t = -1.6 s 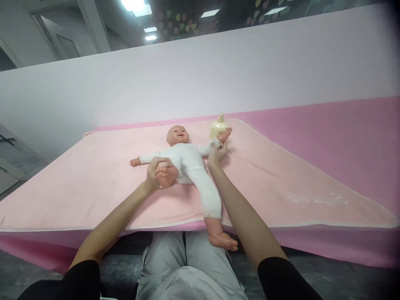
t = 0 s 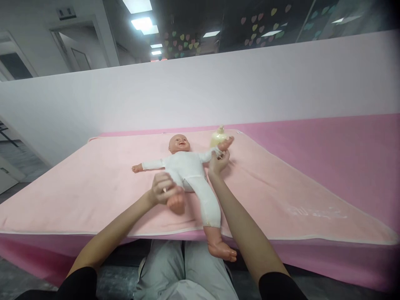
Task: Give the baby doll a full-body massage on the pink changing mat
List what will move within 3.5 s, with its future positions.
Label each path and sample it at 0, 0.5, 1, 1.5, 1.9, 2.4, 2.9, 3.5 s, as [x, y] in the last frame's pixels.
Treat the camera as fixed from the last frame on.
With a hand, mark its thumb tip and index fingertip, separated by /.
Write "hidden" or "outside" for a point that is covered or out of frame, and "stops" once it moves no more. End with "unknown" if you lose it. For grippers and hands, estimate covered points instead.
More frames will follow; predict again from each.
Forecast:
right hand: [214, 153]/[222, 148] [205, 154]/[208, 146] [217, 154]/[227, 152] [198, 161]/[190, 152] [207, 155]/[212, 147] [200, 157]/[200, 149] [219, 158]/[225, 157] [197, 160]/[194, 149]

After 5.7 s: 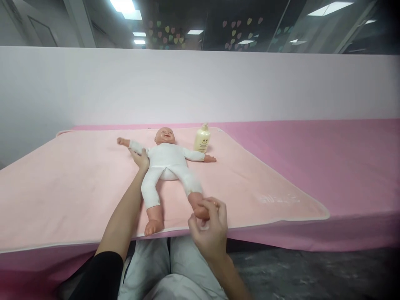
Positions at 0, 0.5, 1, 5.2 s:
left hand: [145, 150]/[133, 145] [150, 158]/[152, 146] [148, 156]/[142, 143] unknown
right hand: [197, 213]/[196, 203] [178, 161]/[181, 164] [196, 182]/[200, 187] [194, 178]/[195, 178]

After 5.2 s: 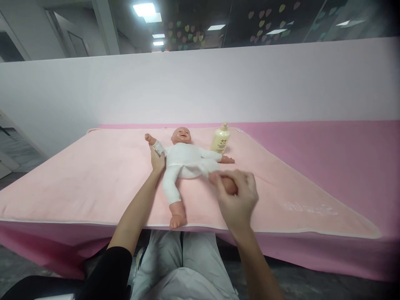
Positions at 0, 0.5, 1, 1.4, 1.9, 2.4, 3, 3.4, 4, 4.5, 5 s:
right hand: [213, 174]/[214, 174] [205, 183]/[207, 178] [224, 173]/[224, 171] [220, 152]/[229, 152] [229, 153]/[230, 155] [227, 154]/[229, 154] [233, 150]/[229, 154] [224, 152]/[228, 153] stops

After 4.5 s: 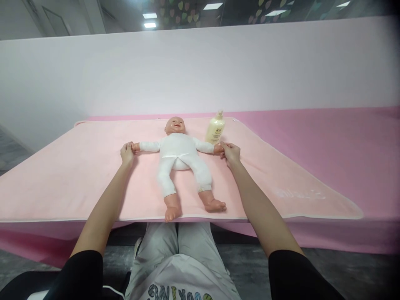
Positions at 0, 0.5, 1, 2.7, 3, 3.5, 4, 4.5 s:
right hand: [221, 143]/[222, 145] [219, 142]/[222, 145] [220, 141]/[223, 145] [223, 143]/[223, 144] [225, 140]/[223, 144] [230, 141]/[225, 145] [222, 143]/[221, 146] [219, 142]/[221, 145]

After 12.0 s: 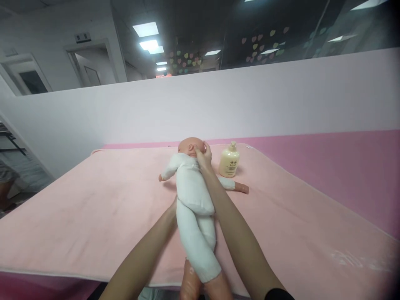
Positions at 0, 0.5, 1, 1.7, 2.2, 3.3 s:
baby doll with white cloth body: [194, 198] [189, 197] [189, 196] [187, 191] [188, 190] [193, 188]
right hand: [194, 146]/[203, 142] [190, 156]/[196, 153] [190, 168]/[195, 161] [201, 181]/[199, 174] [187, 205]/[185, 187] [194, 203]/[190, 182]

